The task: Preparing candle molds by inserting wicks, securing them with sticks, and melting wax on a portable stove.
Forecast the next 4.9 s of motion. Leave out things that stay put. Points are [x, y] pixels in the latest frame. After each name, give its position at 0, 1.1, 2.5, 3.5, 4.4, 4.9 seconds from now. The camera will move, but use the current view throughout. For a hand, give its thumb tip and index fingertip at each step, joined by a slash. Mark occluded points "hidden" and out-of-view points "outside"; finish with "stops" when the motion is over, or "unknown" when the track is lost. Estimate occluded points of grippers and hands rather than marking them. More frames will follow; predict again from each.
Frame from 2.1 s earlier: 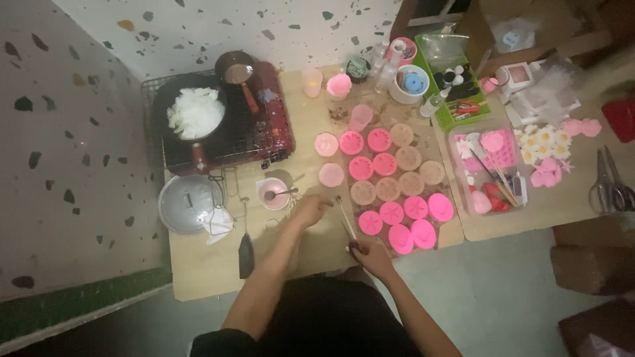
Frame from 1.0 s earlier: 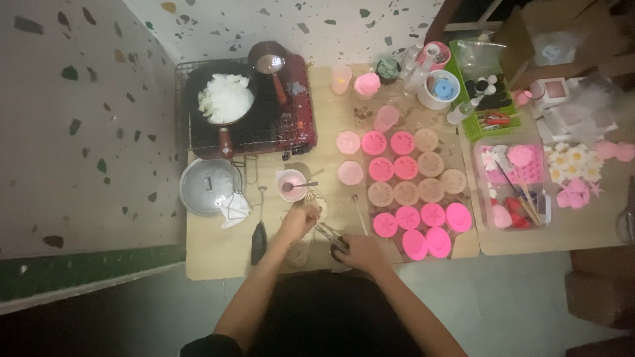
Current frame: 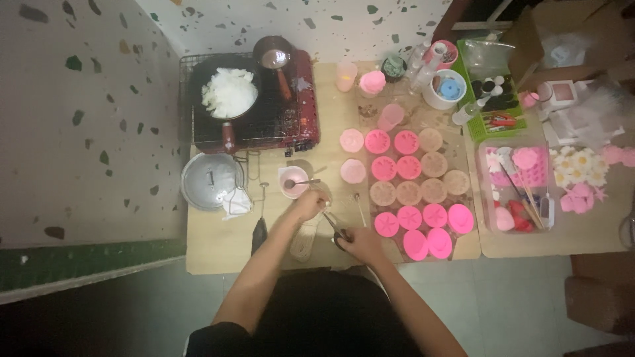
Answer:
small black-handled scissors: [338, 232] [339, 233] [362, 243] [339, 238] [333, 236] [332, 235]
left hand: [323, 205]/[328, 201] [320, 209]/[331, 210] [343, 192]/[342, 193] [317, 213]/[318, 211] [318, 212]/[319, 209] [320, 212]/[323, 208]
right hand: [337, 241]/[348, 241] [339, 240]/[346, 243] [361, 245]/[362, 253] [337, 248]/[345, 237] [332, 245]/[342, 243] [332, 245]/[342, 245]

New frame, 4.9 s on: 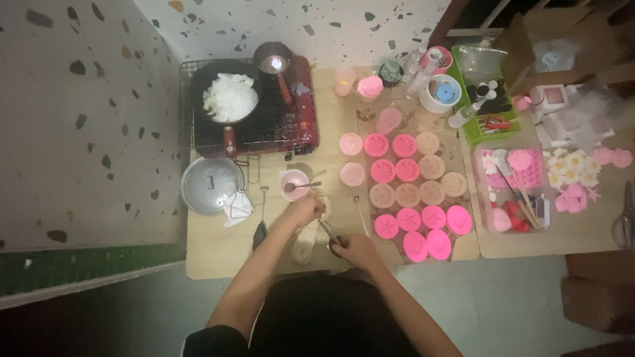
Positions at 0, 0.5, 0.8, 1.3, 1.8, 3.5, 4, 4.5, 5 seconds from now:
small black-handled scissors: [332, 237] [335, 240] [365, 248] [330, 233] [327, 236] [327, 224] stops
bundle of cream wick string: [305, 243] [305, 243] [308, 222] hidden hidden outside [566, 146] [562, 156] [547, 181]
left hand: [320, 215]/[323, 211] [318, 216]/[318, 213] [314, 238]/[316, 228] [301, 225]/[305, 223] [308, 220]/[311, 220] unknown
right hand: [333, 248]/[343, 247] [334, 249]/[345, 250] [361, 254]/[368, 248] [330, 240]/[338, 237] [332, 242]/[334, 238] outside [560, 141]/[567, 139] [549, 168]/[557, 160] [498, 191]/[501, 174]

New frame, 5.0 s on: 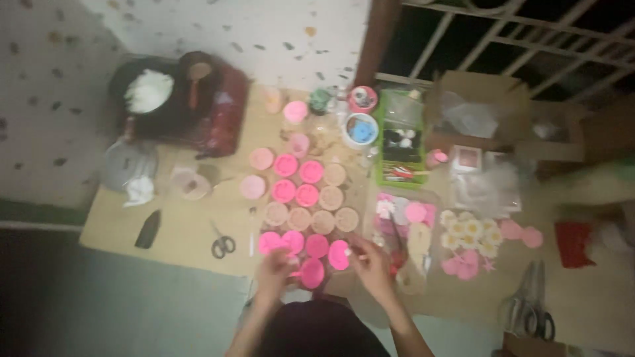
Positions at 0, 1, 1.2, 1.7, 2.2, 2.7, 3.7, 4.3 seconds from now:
round bright pink silicone mold: [311, 172] [311, 172] [304, 174] [302, 163] [311, 151] [316, 194] [320, 194] [313, 196]
left hand: [289, 265]/[287, 252] [298, 183]/[297, 174] [299, 180]/[296, 171] [311, 173]/[304, 162] [304, 162]/[305, 148] [310, 201]/[318, 178] [312, 202]/[318, 181] [303, 195]/[308, 176]
right hand: [357, 252]/[366, 234] [334, 187]/[334, 183] [331, 177]/[331, 173] [339, 184]/[341, 179] [341, 175]/[340, 168] [344, 210]/[350, 197] [340, 209]/[343, 195] [348, 216]/[340, 197]

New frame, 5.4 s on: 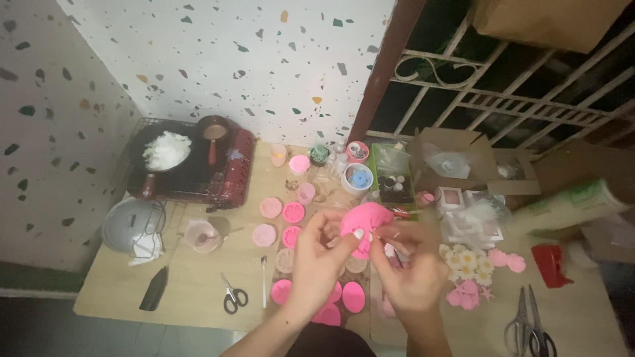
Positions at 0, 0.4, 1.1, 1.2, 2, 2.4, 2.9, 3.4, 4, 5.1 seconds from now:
round bright pink silicone mold: [366, 227] [366, 228] [365, 219] [356, 209] [322, 210] [314, 213] stops
round beige silicone mold: [343, 218] [343, 218] [343, 218] [343, 218] [343, 218] [343, 218] [342, 210] [243, 313] [213, 293] [281, 226]
left hand: [357, 235]/[351, 219] [358, 237]/[351, 221] [359, 228]/[353, 214] [345, 209]/[342, 204] [317, 209]/[316, 198] [307, 272]/[304, 271] [269, 298]/[269, 300] [230, 302]/[239, 300] [190, 287]/[206, 286] [260, 220]/[281, 215]
right hand: [373, 241]/[397, 226] [372, 244]/[401, 228] [372, 235]/[398, 226] [384, 236]/[406, 217] [387, 300]/[388, 296] [350, 221]/[360, 222] [345, 238]/[350, 237] [258, 288]/[258, 283] [243, 264]/[246, 262] [291, 237]/[309, 218]

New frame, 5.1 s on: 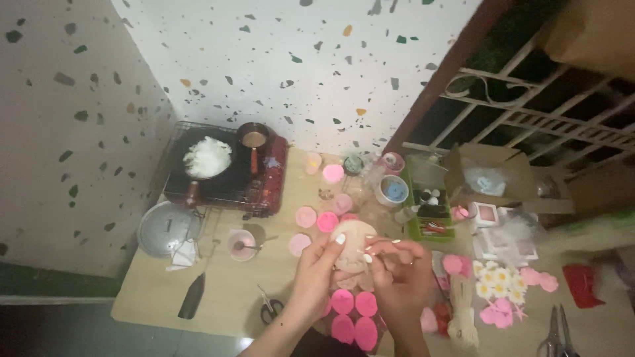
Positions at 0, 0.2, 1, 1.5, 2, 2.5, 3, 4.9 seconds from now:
round beige silicone mold: [353, 245] [369, 250] [376, 253] [382, 256] [379, 261] [386, 263] [384, 263] [379, 222]
left hand: [337, 239]/[353, 233] [354, 244]/[369, 239] [368, 258]/[372, 253] [369, 261]/[375, 253] [371, 264]/[376, 251] [372, 265]/[378, 259] [360, 258]/[366, 253] unknown
right hand: [370, 258]/[394, 242] [381, 262]/[409, 251] [381, 267]/[406, 265] [378, 268]/[409, 259] [376, 270]/[405, 262] [381, 270]/[406, 260] [402, 276]/[416, 262] [383, 229]/[387, 230]

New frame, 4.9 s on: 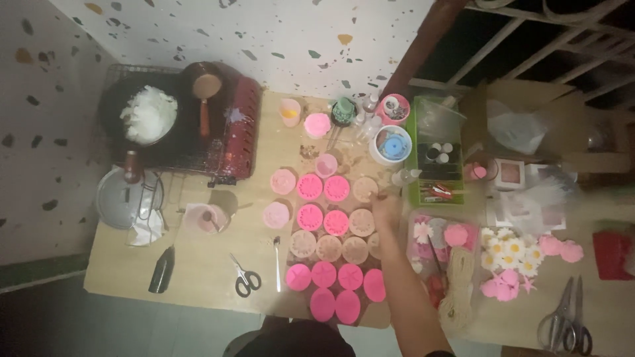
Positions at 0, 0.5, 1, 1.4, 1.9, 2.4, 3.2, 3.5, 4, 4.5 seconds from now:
round bright pink silicone mold: [310, 217] [310, 217] [310, 217] [310, 217] [307, 213] [303, 216] [330, 234] [324, 287] [312, 336] [316, 334]
right hand: [371, 194]/[376, 195] [365, 188]/[367, 189] [263, 246]/[262, 240] [260, 242]/[266, 232] [268, 282]/[277, 271] [338, 278]/[335, 275] [367, 265]/[364, 256] [354, 305]/[359, 298] [339, 345]/outside [339, 343]/outside

